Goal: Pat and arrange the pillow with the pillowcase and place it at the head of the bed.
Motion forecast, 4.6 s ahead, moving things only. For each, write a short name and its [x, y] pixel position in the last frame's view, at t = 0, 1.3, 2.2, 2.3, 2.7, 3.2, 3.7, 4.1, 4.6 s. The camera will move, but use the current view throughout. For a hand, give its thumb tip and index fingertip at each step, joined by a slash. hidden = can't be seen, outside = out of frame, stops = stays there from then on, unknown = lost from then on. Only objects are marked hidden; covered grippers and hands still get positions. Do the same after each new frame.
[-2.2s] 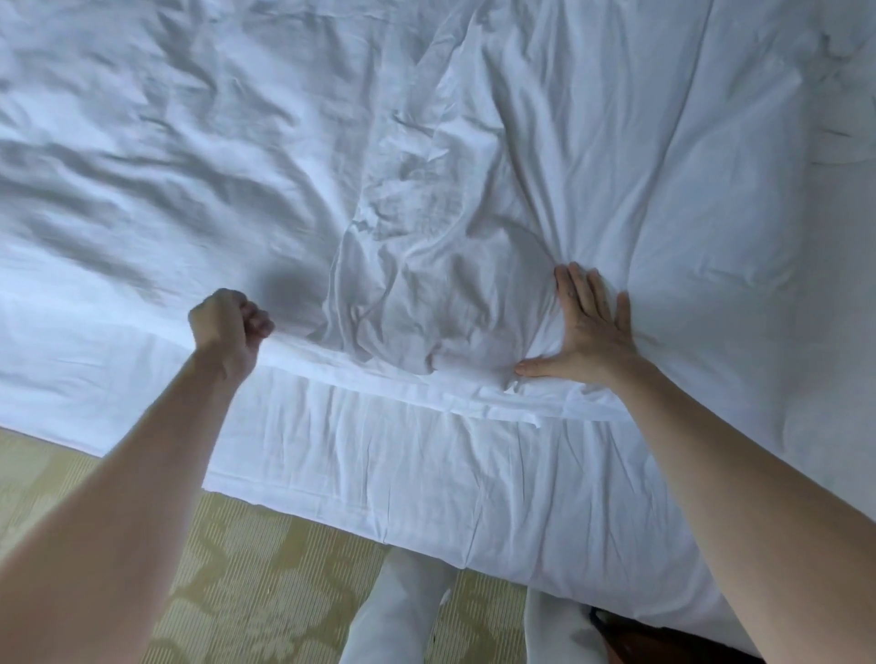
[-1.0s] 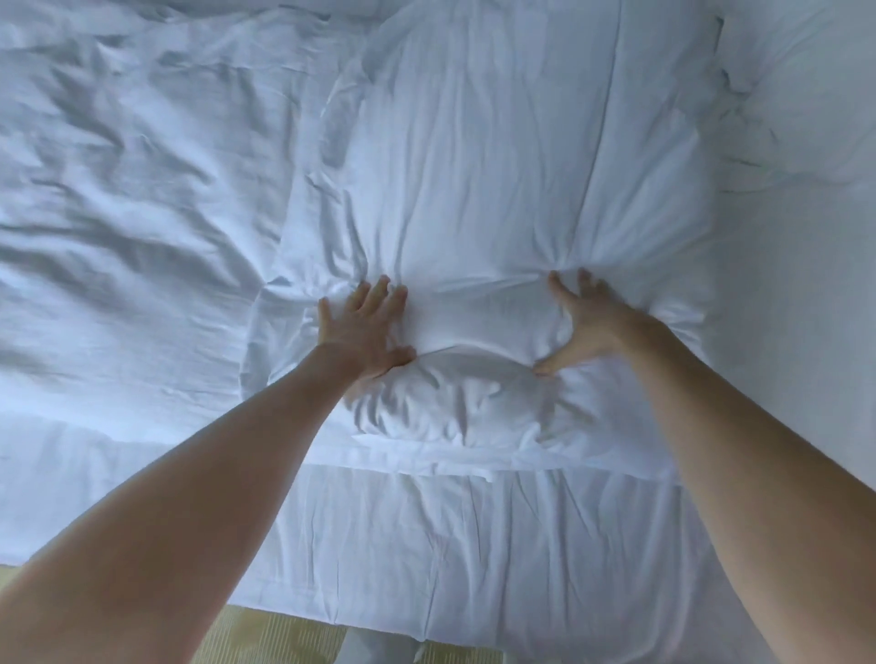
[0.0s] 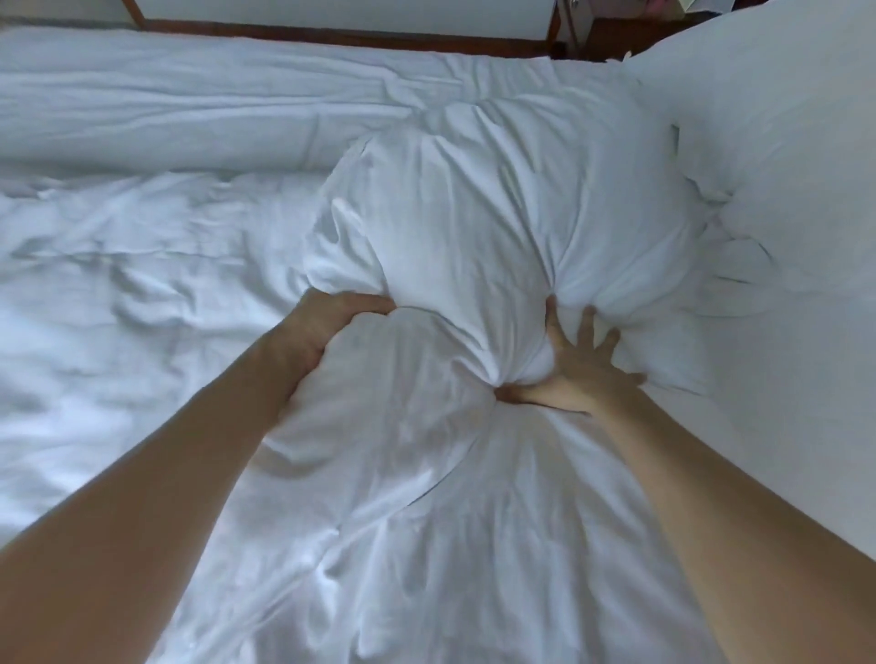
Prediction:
white duvet: [424, 383] [441, 339] [431, 368] [432, 384] [369, 458] [256, 551] [122, 581] [267, 335] [267, 335]
left hand: [400, 304]/[390, 301] [427, 272]/[435, 169] [418, 295]/[400, 261] [415, 321]/[395, 285] [373, 487]/[348, 423] outside/[244, 632] outside outside outside
right hand: [487, 392]/[547, 297] [513, 271]/[535, 170] [498, 287]/[530, 246] [509, 308]/[539, 270] [541, 477]/[590, 412] outside/[582, 586] outside/[485, 643] outside/[244, 637] outside

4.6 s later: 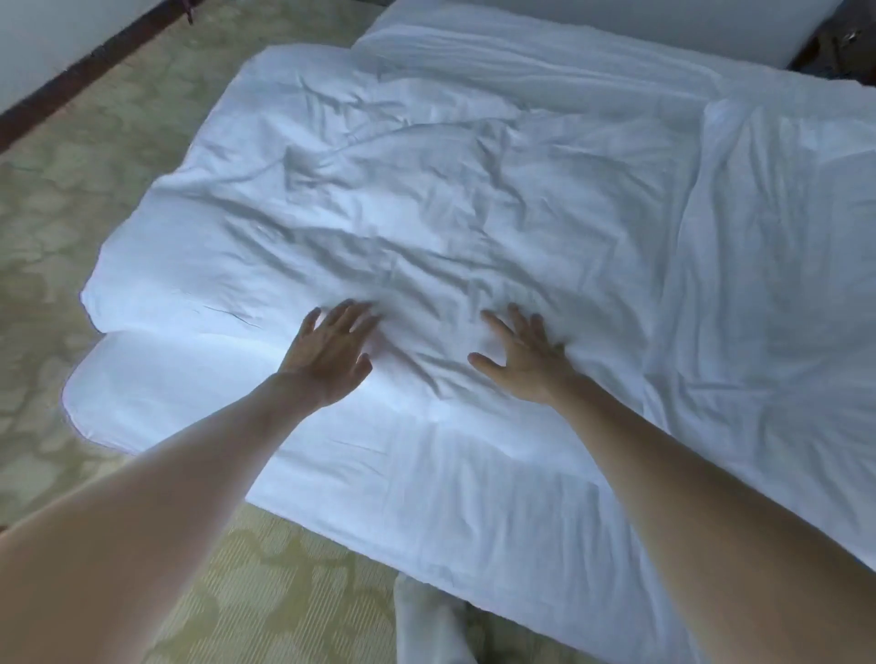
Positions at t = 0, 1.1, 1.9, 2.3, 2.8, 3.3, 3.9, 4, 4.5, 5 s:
white duvet: [520, 260] [325, 196] [282, 184] [433, 186] [662, 239] [681, 276] [720, 291] [704, 295] [685, 292] [645, 280]
left hand: [368, 350]/[377, 309] [136, 268]/[117, 282] [237, 207]/[239, 219] [370, 236]/[338, 259] [667, 340]/[651, 352] [633, 407]/[627, 400] [619, 361]/[620, 307] [580, 358]/[577, 293] [505, 355]/[547, 305] [501, 363]/[541, 309]
right hand: [471, 354]/[485, 308] [228, 313]/[283, 247] [148, 150]/[243, 140] [354, 168]/[400, 166] [634, 257]/[652, 275] [612, 283]/[649, 297] [724, 339]/[739, 346] [704, 340]/[722, 342] [605, 410]/[623, 321] [604, 367]/[604, 339]

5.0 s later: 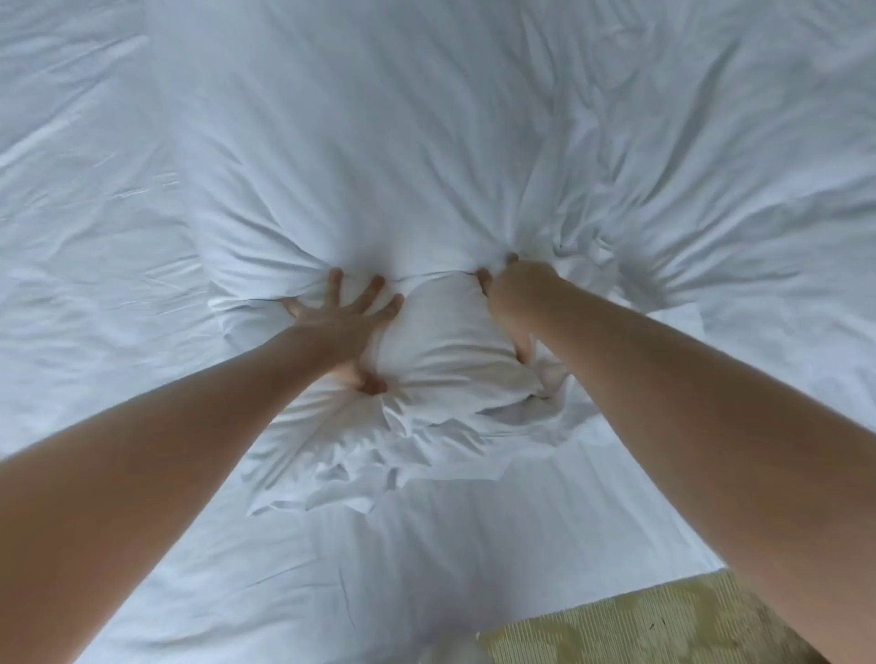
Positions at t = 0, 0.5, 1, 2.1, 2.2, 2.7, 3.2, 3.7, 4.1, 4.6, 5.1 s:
white duvet: [493, 205] [458, 161] [445, 107] [460, 143] [463, 136] [502, 169] [505, 188] [502, 186] [551, 175] outside outside
left hand: [387, 390]/[400, 294] [369, 250]/[356, 146] [330, 83]/outside [393, 109]/[364, 49] [393, 107]/[367, 71] [433, 282]/[388, 218] [351, 352]/[264, 282] [296, 333]/[266, 351] [326, 290]/[293, 326] outside outside
right hand: [498, 329]/[484, 288] [441, 250]/[443, 146] [399, 62]/outside [418, 94]/[432, 42] [423, 99]/[439, 57] [466, 242]/[491, 199] [510, 298]/[575, 237] [474, 339]/[536, 279] [516, 331]/[546, 287] outside outside

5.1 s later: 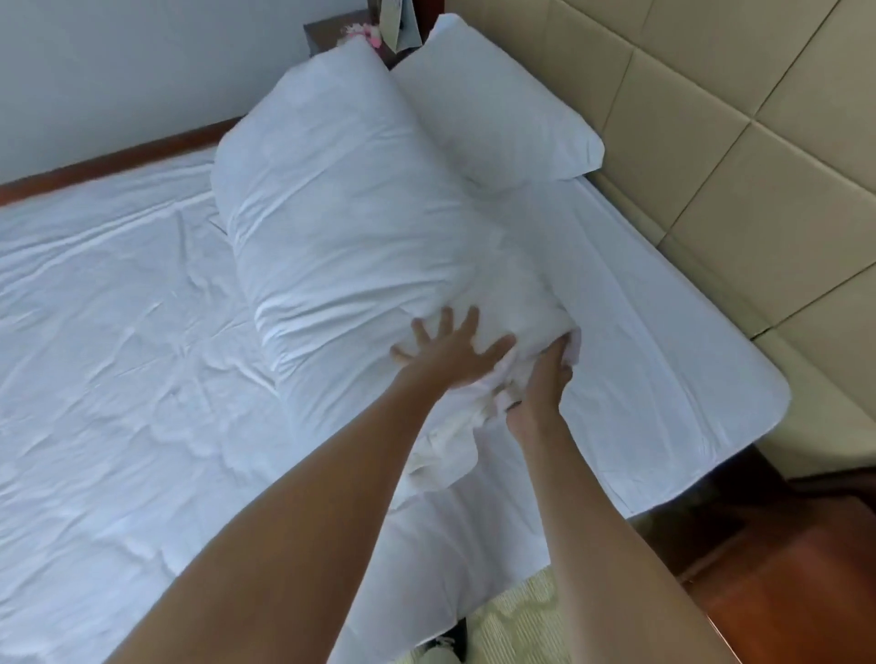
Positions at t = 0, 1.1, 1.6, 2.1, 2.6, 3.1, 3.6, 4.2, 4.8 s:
white duvet: [383, 260] [383, 273] [386, 273] [393, 282] [378, 288] [400, 306] [435, 371] [564, 310] [687, 233]
left hand: [521, 330]/[478, 300] [443, 391]/[410, 326] [453, 373]/[417, 328] [322, 297]/[296, 318] [318, 294]/[283, 332] [319, 315]/[303, 373] [318, 398]/[320, 462] [417, 345]/[423, 402] [623, 284]/[581, 300]
right hand: [556, 326]/[548, 328] [501, 355]/[510, 309] [490, 359]/[513, 303] [443, 215]/[468, 224] [436, 243]/[472, 256] [471, 244]/[491, 277] [539, 282]/[557, 325] [766, 246]/[750, 305] [804, 138]/[807, 157]

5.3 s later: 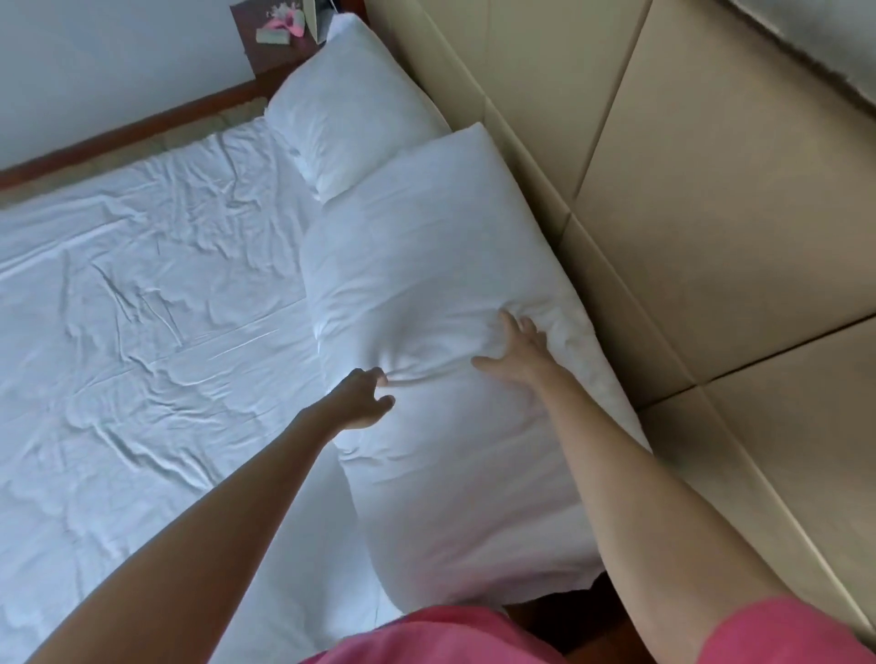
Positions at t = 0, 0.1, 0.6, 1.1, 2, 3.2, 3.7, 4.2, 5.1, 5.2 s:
white duvet: [458, 370] [453, 369] [439, 324] [438, 335] [435, 325] [368, 494] stops
white pillow: [349, 109] [349, 109] [349, 109] [349, 109] [349, 109] [284, 133] [225, 154] [253, 245] [425, 319] [440, 321]
left hand: [391, 396]/[384, 383] [387, 384]/[380, 366] [408, 293]/[396, 216] [414, 292]/[418, 238] [395, 219]/[387, 207] [256, 139]/[279, 160] [193, 182]/[228, 199] [276, 364]/[307, 373] [263, 310]/[308, 295] [275, 278]/[316, 264]
right hand: [471, 359]/[500, 311] [469, 345]/[503, 295] [430, 241]/[456, 182] [423, 264]/[454, 213] [415, 202]/[452, 190] [298, 118]/[330, 171] [248, 139]/[261, 142] [272, 262]/[290, 264] [512, 306]/[534, 297] [528, 324]/[560, 305]

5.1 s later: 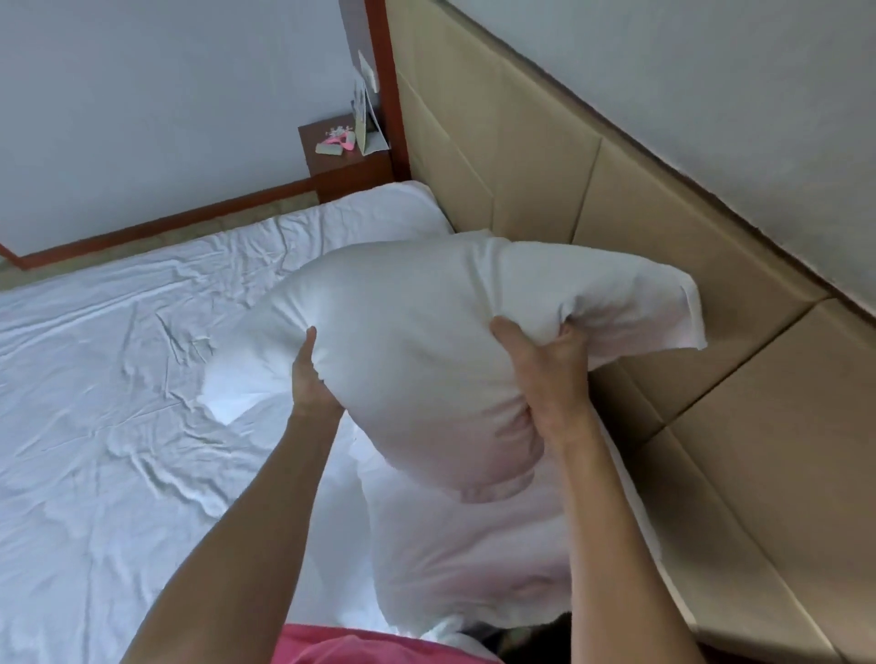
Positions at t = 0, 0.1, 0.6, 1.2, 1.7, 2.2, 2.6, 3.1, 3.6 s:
white pillow: [438, 335] [449, 337] [478, 353] [425, 370] [458, 386] [463, 378] [484, 395] [485, 395] [471, 437]
left hand: [319, 334]/[354, 324] [332, 310]/[361, 303] [425, 289]/[436, 307] [410, 310]/[388, 266] [442, 395]/[466, 331] [421, 369]/[470, 299] [431, 383]/[474, 316] [472, 464]/[479, 384] [436, 548]/[440, 527]
right hand: [495, 321]/[507, 310] [505, 331]/[523, 316] [531, 417]/[533, 430] [516, 378]/[563, 392] [465, 476]/[514, 382] [469, 459]/[525, 370] [501, 476]/[528, 385] [535, 487]/[528, 410] [510, 552]/[511, 536]

